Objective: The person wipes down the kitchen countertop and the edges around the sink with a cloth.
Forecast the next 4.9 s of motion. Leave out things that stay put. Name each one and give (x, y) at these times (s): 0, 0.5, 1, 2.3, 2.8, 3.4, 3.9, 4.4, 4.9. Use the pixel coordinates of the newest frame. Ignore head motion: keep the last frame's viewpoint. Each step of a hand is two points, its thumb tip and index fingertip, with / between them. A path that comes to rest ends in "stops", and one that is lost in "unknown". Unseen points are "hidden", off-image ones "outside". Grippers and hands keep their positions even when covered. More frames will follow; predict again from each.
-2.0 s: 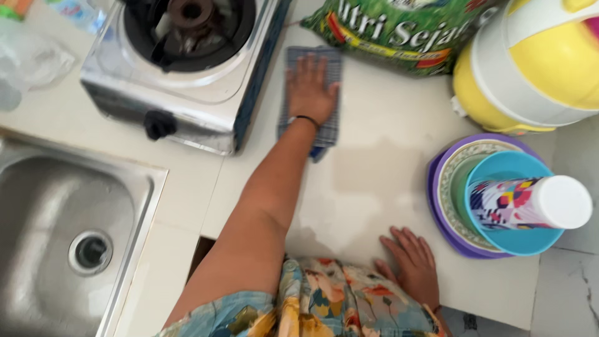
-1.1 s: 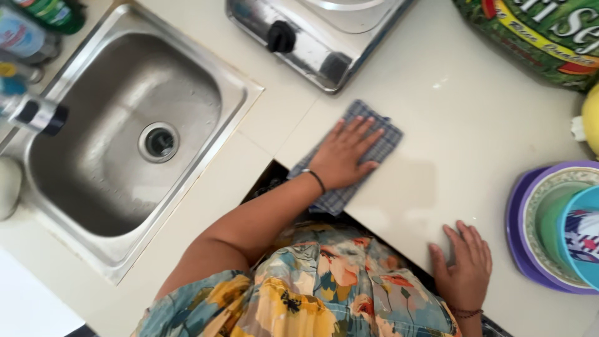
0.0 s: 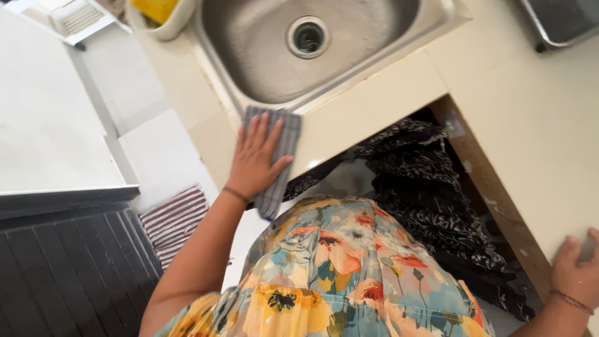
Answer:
blue-grey checked cloth: (274, 157) (207, 113) (262, 138) outside outside (358, 92) (393, 89) (242, 178) (239, 187)
left hand: (292, 159)/(280, 121) (224, 100)/(198, 75) (273, 121)/(246, 100) (280, 142)/(243, 119) (276, 146)/(238, 121) (252, 154)/(217, 118) (235, 155)/(207, 120) (191, 196)/(163, 163) (199, 195)/(167, 167)
right hand: (568, 248)/(582, 243) (437, 191)/(441, 179) (341, 183)/(336, 165) outside outside (334, 83)/(328, 50) (367, 79)/(387, 47) (242, 219)/(214, 191) (223, 202)/(200, 179)

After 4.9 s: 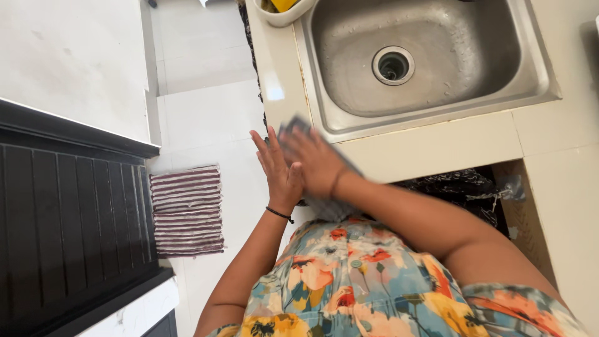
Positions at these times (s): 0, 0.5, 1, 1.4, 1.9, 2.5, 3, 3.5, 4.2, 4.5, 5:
blue-grey checked cloth: (314, 168) (333, 155) (435, 135) (508, 123) (545, 8) (540, 69) (514, 135) outside outside outside outside
left hand: (298, 165)/(268, 129) (304, 155)/(273, 124) (322, 154)/(293, 119) (369, 139)/(351, 102) (400, 152)/(374, 121) (391, 151)/(369, 118) (390, 144)/(369, 110) (399, 144)/(383, 107) outside outside outside
right hand: (294, 178)/(280, 150) (307, 168)/(302, 133) (416, 122)/(430, 94) (483, 108)/(505, 77) (520, 2)/outside (540, 50)/(533, 26) (494, 127)/(505, 98) outside outside outside outside

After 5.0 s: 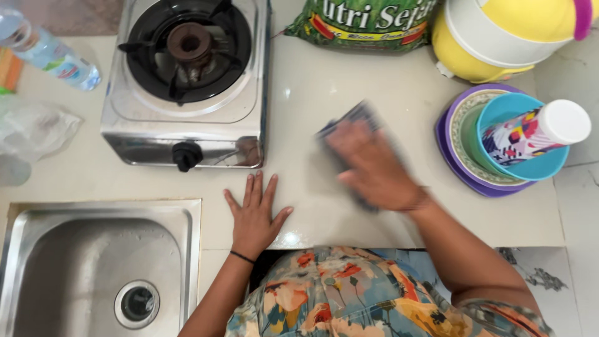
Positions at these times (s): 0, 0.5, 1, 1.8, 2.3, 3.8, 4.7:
blue-grey checked cloth: (358, 150) (421, 99) (426, 218) (465, 236) (407, 121) (276, 208) outside
left hand: (291, 208)/(272, 176) (290, 206)/(273, 174) (305, 209)/(302, 182) (347, 207)/(342, 179) (283, 222)/(267, 195) outside/(168, 334) outside
right hand: (342, 178)/(336, 137) (386, 78)/(415, 56) (391, 232)/(384, 202) (433, 239)/(443, 210) (367, 111)/(385, 83) (239, 234)/(228, 200) outside

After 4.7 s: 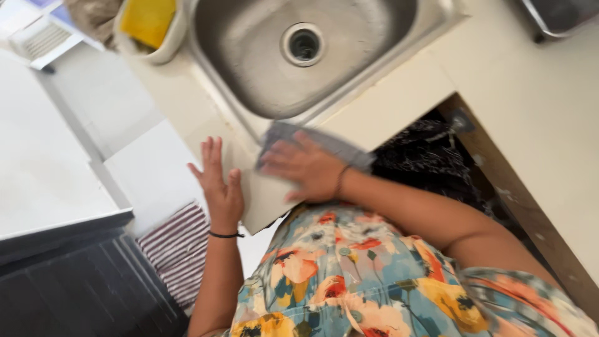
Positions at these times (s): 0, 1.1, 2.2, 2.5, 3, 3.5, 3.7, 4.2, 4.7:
blue-grey checked cloth: (314, 154) (262, 147) outside outside outside (421, 31) (320, 113) (404, 79) (415, 71)
left hand: (237, 166)/(218, 140) (201, 196)/(186, 166) (282, 144)/(260, 126) (290, 142)/(265, 127) (286, 140)/(263, 122) (275, 145)/(248, 113) (278, 151)/(252, 116) (284, 154)/(260, 114) (284, 156)/(261, 115)
right hand: (288, 201)/(267, 165) (234, 196)/(209, 162) outside outside outside (364, 44)/outside (288, 165)/(275, 118) (351, 90)/(377, 41) (365, 71)/(379, 34)

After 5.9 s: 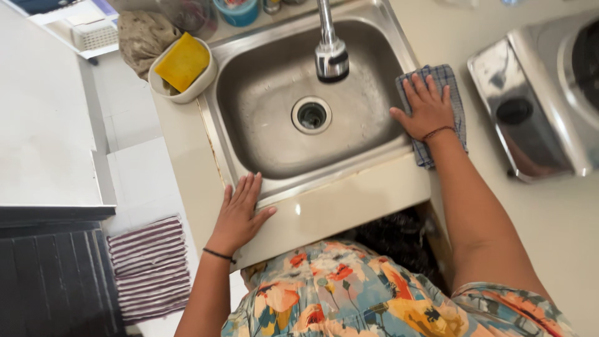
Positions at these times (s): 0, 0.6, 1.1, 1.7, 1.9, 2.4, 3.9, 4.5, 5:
blue-grey checked cloth: (432, 112) (420, 46) (429, 68) (376, 186) (298, 201) (286, 198) (242, 49) (315, 45) (380, 42)
white soap dish with yellow sponge: (183, 68) (183, 68) (183, 68) (183, 68) (183, 68) (183, 68) (134, 62) (204, 69) (204, 69)
left hand: (274, 209)/(257, 175) (282, 211)/(262, 184) (268, 208)/(254, 180) (240, 228)/(211, 198) (254, 239)/(221, 205) (255, 243)/(227, 206) (174, 104)/(164, 102) (188, 115)/(159, 95) (249, 160)/(240, 143)
right hand: (391, 111)/(406, 80) (372, 63)/(388, 14) (385, 77)/(402, 34) (332, 211)/(342, 164) (258, 233)/(256, 185) (241, 214)/(239, 173) (239, 62)/(222, 48) (321, 34)/(308, 18) (409, 15)/(402, 4)

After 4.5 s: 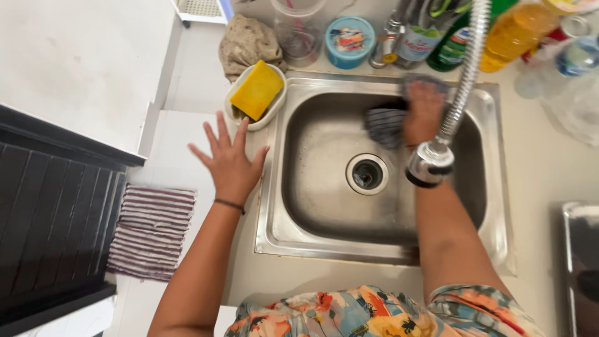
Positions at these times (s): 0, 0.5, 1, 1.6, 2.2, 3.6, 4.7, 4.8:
blue-grey checked cloth: (407, 112) (484, 144) (428, 219) (444, 226) (425, 200) hidden (405, 225) (402, 239)
left hand: (267, 150)/(247, 121) (319, 226)/(314, 203) (399, 193)/(415, 199) (455, 240)/(450, 221) (430, 209)/(419, 209) (381, 164)/(379, 157) (413, 216)/(403, 208) (408, 229)/(394, 224)
right hand: (418, 104)/(411, 85) (531, 136)/(525, 121) (462, 248)/(461, 227) (461, 188)/(449, 189) (455, 160)/(442, 174) (397, 115)/(389, 140) (416, 239)/(426, 230) (418, 245)/(433, 242)

